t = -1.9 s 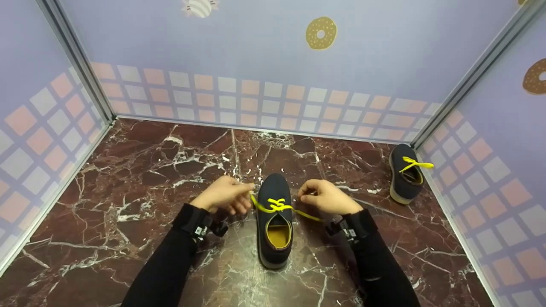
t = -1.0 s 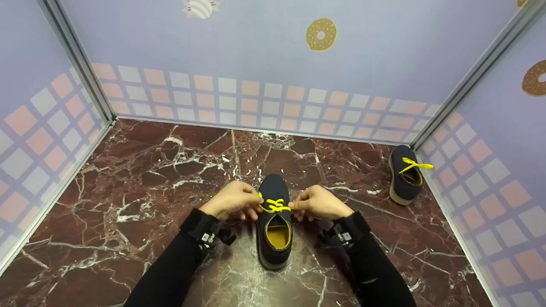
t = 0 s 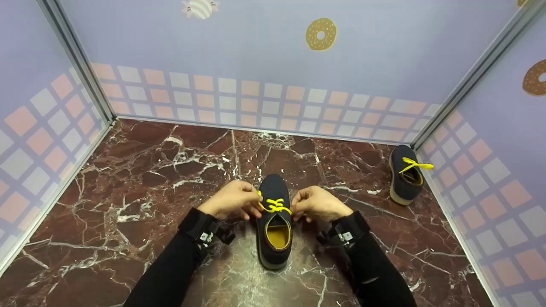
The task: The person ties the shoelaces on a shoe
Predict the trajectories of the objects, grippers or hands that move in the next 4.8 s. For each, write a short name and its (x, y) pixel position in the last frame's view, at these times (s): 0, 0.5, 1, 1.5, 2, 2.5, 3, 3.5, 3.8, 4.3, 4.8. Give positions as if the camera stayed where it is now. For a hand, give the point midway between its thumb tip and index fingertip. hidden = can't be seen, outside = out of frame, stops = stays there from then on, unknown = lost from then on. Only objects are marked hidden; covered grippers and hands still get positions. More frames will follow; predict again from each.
left hand: (259, 198) (261, 188) (262, 185) (257, 191) (259, 190) (268, 185) (273, 195) stops
right hand: (288, 208) (292, 189) (292, 184) (289, 192) (290, 191) (294, 184) (293, 184) (292, 185) (292, 184) (292, 179) (291, 179)

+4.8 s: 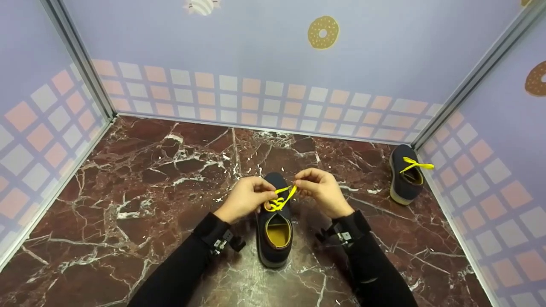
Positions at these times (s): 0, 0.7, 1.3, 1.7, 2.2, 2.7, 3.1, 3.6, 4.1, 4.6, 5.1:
left hand: (273, 190) (261, 178) (259, 184) stops
right hand: (292, 177) (292, 178) (293, 177) (292, 176) (268, 171) (270, 189) (275, 189) (295, 180) (297, 181) (268, 168) (282, 187)

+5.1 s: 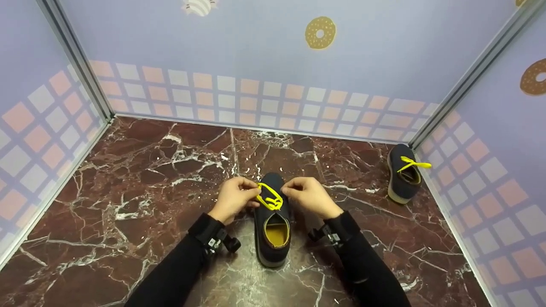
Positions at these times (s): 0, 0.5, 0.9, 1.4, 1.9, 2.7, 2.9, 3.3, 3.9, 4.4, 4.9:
right hand: (280, 187) (275, 191) (272, 195) (272, 193) (273, 193) (275, 191) (272, 198) (265, 207) stops

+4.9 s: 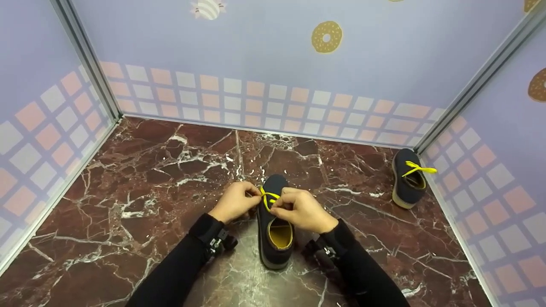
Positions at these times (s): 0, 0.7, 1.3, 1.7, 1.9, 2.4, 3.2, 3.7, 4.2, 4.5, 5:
left hand: (257, 194) (253, 200) (251, 205) (253, 209) (253, 212) (258, 212) (260, 218) (264, 224) (271, 224) stops

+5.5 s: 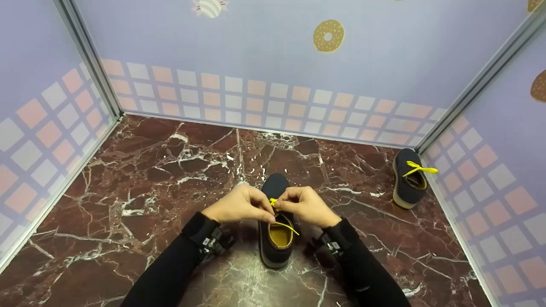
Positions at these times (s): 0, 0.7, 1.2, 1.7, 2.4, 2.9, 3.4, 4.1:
left hand: (270, 214) (269, 200) stops
right hand: (274, 204) (275, 203) (275, 203) (276, 204) (275, 205) (275, 205) (276, 204) (281, 220)

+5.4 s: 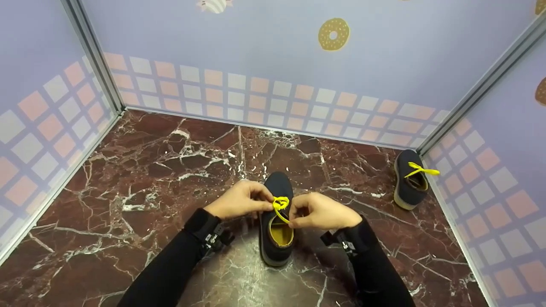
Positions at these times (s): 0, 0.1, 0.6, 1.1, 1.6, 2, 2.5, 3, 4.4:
right hand: (289, 221) (289, 221) (289, 221) (293, 219) (302, 219) (302, 220) (287, 216) (288, 215) (297, 218)

